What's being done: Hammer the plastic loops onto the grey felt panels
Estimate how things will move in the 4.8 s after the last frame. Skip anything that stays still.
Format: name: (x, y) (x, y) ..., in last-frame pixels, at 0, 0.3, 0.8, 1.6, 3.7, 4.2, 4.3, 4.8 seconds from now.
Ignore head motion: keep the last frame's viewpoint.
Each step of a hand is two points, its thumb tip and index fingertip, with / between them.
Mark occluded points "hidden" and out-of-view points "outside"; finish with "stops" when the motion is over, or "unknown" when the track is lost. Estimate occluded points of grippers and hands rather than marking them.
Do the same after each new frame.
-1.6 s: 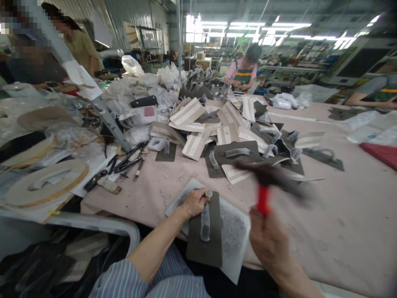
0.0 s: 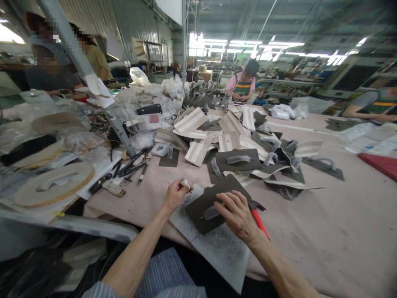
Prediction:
red and black claw hammer: (259, 223) (259, 223) (259, 223) (262, 225) hidden hidden hidden (280, 213)
small metal punch: (185, 184) (189, 211) (198, 195) (197, 194) hidden hidden hidden (196, 189)
grey felt panel with plastic loop: (214, 207) (212, 231) (195, 236) (200, 232) hidden hidden hidden hidden
left hand: (191, 187)/(191, 187) (188, 214)/(191, 211) (200, 198)/(201, 196) (201, 196)/(201, 196) unknown
right hand: (227, 207)/(213, 204) (212, 206)/(200, 198) (206, 223)/(195, 207) (263, 234)/(266, 230) unknown

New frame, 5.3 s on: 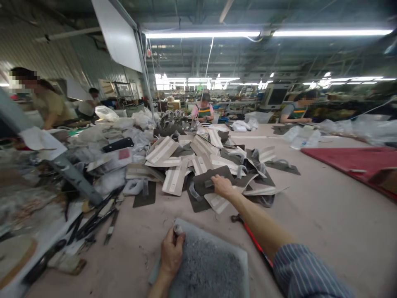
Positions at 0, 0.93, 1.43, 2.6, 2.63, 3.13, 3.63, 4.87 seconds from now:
red and black claw hammer: (251, 236) (251, 236) (253, 246) (253, 225) (227, 237) (246, 246) (250, 262) (250, 262)
small metal punch: (177, 230) (186, 230) (188, 230) (194, 235) (194, 236) (194, 237) (172, 223) hidden
grey felt panel with plastic loop: (212, 180) (192, 284) (193, 282) (193, 286) (193, 287) (193, 288) (192, 281) hidden
left hand: (183, 232)/(182, 233) (191, 231)/(190, 229) (192, 234)/(192, 233) (194, 241)/(198, 240) (194, 241)/(198, 240) (195, 242)/(198, 242) (181, 224)/(179, 225) unknown
right hand: (216, 184)/(211, 178) (194, 260)/(193, 259) (258, 257)/(262, 251) (241, 244)/(242, 254) (237, 249)/(241, 260) (246, 254)/(248, 251) (199, 270)/(195, 269) unknown

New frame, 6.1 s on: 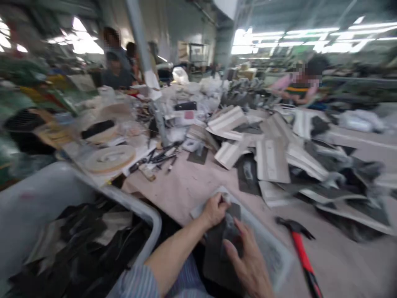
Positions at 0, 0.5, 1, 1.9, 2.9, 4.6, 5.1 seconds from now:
red and black claw hammer: (302, 255) (302, 255) (302, 255) (309, 262) (263, 227) hidden hidden
small metal punch: (224, 199) (228, 197) (229, 198) (231, 202) (231, 208) (222, 196) (223, 195)
left hand: (229, 202)/(228, 202) (233, 203)/(231, 201) (234, 204)/(232, 203) (231, 208)/(234, 208) (230, 211)/(235, 211) (224, 203)/(225, 200) unknown

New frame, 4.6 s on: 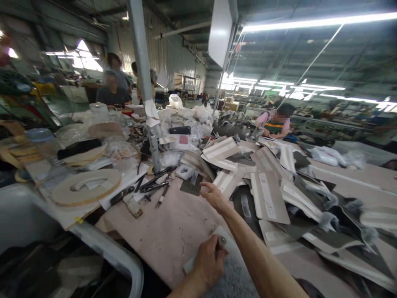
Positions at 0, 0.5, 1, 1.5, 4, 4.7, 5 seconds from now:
red and black claw hammer: hidden hidden hidden outside (326, 287) outside outside
small metal punch: (221, 242) (221, 241) (221, 240) (218, 235) (241, 252) (241, 254) (229, 232)
grey felt panel with plastic loop: (193, 183) (189, 186) (204, 223) outside outside outside outside
right hand: (200, 191)/(199, 185) (189, 178)/(190, 179) unknown

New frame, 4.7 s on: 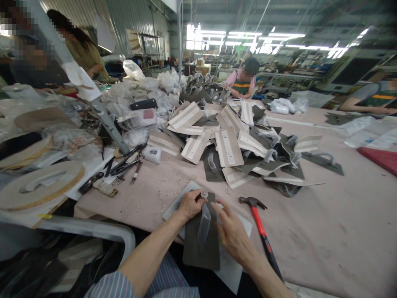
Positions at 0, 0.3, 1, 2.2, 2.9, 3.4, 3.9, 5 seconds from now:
red and black claw hammer: (261, 230) (261, 230) (261, 230) (261, 230) (247, 195) (235, 191) (256, 217) (261, 222)
small metal punch: (204, 195) (193, 183) (192, 169) (193, 188) (197, 191) (197, 192) (198, 193) hidden
grey felt panel with plastic loop: (203, 230) (202, 223) (202, 220) (194, 226) (194, 227) (194, 228) (193, 228) hidden
left hand: (206, 199)/(207, 199) (200, 186)/(198, 187) (198, 174)/(195, 172) (197, 192)/(196, 191) (198, 197)/(200, 194) stops
right hand: (223, 222)/(213, 206) (213, 215)/(208, 214) (207, 211)/(212, 215) (235, 220)/(242, 214) (241, 205)/(242, 215) (238, 201)/(239, 210) (260, 223)/(260, 230) (185, 178)/(186, 171)

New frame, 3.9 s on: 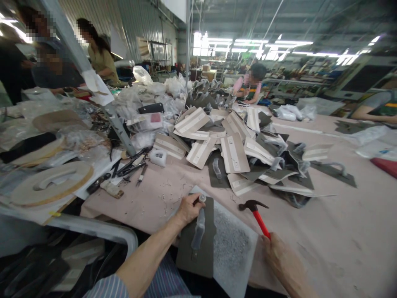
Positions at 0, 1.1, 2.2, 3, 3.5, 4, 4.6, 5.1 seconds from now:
red and black claw hammer: (262, 227) (269, 233) (269, 233) (270, 238) (272, 209) (315, 204) (261, 226) (268, 243)
small metal punch: (202, 199) hidden (204, 190) (207, 194) (211, 197) (212, 199) (213, 200) (195, 179)
grey felt panel with plastic loop: (217, 170) (217, 170) (207, 229) (207, 234) (207, 234) (208, 234) (207, 235) (208, 224)
right hand: (266, 233)/(266, 240) (191, 183)/(191, 176) (205, 234)/(207, 220) (270, 247)/(273, 244) (261, 219)/(263, 230) (274, 219)/(275, 226) (254, 235)/(254, 227) (220, 223)/(217, 221)

